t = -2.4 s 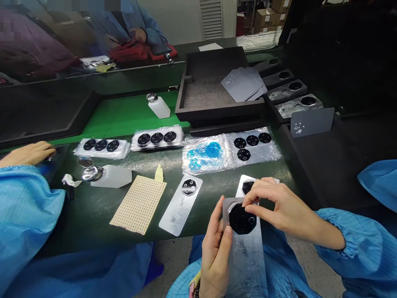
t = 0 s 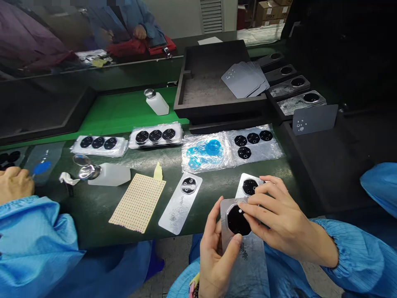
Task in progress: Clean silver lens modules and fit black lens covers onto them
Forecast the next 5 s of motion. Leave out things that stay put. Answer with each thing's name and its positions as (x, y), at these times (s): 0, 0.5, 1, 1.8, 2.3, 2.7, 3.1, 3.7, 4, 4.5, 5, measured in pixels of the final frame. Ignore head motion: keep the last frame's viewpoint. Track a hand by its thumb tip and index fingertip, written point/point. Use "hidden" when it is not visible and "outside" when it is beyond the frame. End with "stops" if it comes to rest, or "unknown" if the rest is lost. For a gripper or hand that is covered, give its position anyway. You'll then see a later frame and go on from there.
black lens cover: (239, 220) (240, 225) (245, 229) (245, 220) (246, 223) (243, 220) (243, 222) (257, 225) (246, 219) (242, 220) (241, 221)
left hand: (242, 228)/(222, 199) (248, 233)/(224, 204) (246, 236)/(225, 213) (248, 232)/(230, 205) (250, 233)/(238, 210) (243, 232)/(237, 211) (244, 232)/(235, 208) (244, 234)/(230, 205) (242, 235)/(230, 204) (241, 236)/(230, 204) (241, 231)/(229, 205)
right hand: (247, 208)/(240, 212) (249, 215)/(243, 223) (266, 220)/(250, 212) (259, 206)/(246, 199) (257, 212)/(248, 212) (260, 219)/(259, 232) (252, 213)/(248, 226) (255, 203)/(260, 214) (249, 199)/(250, 208) (242, 204)/(243, 212) (242, 202)/(242, 212)

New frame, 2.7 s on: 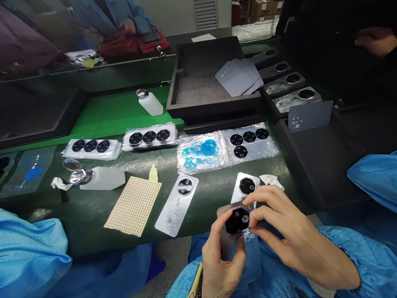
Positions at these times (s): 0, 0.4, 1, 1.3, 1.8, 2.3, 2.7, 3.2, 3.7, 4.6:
silver phone back panel: (244, 248) (244, 250) (245, 254) (247, 255) (248, 255) (247, 255) (245, 256) (246, 260) (246, 262) (251, 263)
black lens cover: (238, 221) (237, 223) (251, 226) (241, 220) (237, 221) (236, 222) (235, 221) (236, 225) (237, 227) (239, 228)
left hand: (239, 232)/(233, 211) (240, 232)/(231, 209) (240, 234)/(226, 206) (238, 236)/(226, 205) (237, 236)/(226, 205) (237, 232)/(224, 206) (233, 231)/(223, 206) (236, 234)/(226, 210) (236, 236)/(225, 211) (242, 241)/(222, 210)
right hand: (256, 219)/(253, 233) (246, 214)/(243, 227) (249, 204)/(254, 215) (244, 200)/(245, 208) (237, 204)/(238, 213) (237, 203)/(237, 213) (237, 206)/(235, 215) (236, 207)/(235, 215) (238, 209)/(238, 217) (241, 208)/(241, 219)

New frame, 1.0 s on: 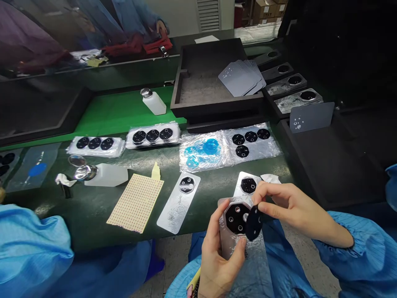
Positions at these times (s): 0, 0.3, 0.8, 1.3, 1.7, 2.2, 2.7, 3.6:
silver phone back panel: (247, 250) (248, 251) (250, 251) (249, 252) (247, 252) (248, 255) (248, 258) (253, 258)
black lens cover: (254, 222) (243, 216) (240, 218) (238, 218) (237, 218) (239, 221) (239, 223) (241, 224)
right hand: (251, 200)/(256, 211) (246, 197)/(247, 205) (239, 202)/(240, 209) (239, 200)/(239, 210) (240, 203)/(237, 211) (239, 204)/(237, 211) (241, 206)/(240, 214) (244, 205)/(243, 216)

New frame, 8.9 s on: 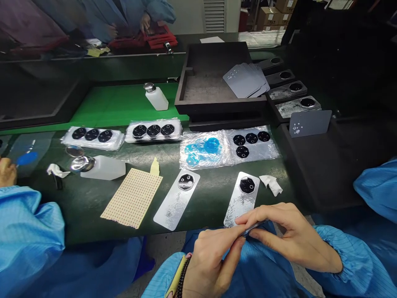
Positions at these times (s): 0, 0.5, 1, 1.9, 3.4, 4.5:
silver phone back panel: (249, 231) (246, 233) (248, 226) (249, 223) (253, 252) (238, 239)
black lens cover: hidden hidden hidden hidden (256, 242) (246, 219)
left hand: (242, 241)/(257, 223) (240, 236)/(260, 224) (245, 231)/(255, 221) (235, 225)/(250, 223) (252, 265)/(267, 259) (236, 225)/(242, 233)
right hand: (246, 228)/(238, 230) (244, 228)/(234, 230) (248, 220)/(242, 223) (242, 221)/(236, 223) (253, 222)/(243, 233) (239, 228)/(230, 202)

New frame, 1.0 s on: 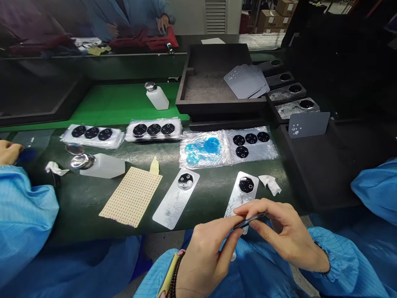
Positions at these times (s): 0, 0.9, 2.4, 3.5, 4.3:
silver phone back panel: (248, 223) (249, 220) (253, 247) (238, 236) (232, 226)
black lens cover: hidden hidden (256, 238) (246, 216) (237, 203)
left hand: (244, 229)/(254, 219) (235, 223)/(250, 221) (252, 262)/(265, 256) (236, 223)/(241, 231) (230, 205)/(234, 201)
right hand: (247, 218)/(242, 220) (242, 219)/(236, 220) (252, 220)/(242, 231) (238, 226)/(230, 201) (242, 199)/(229, 181)

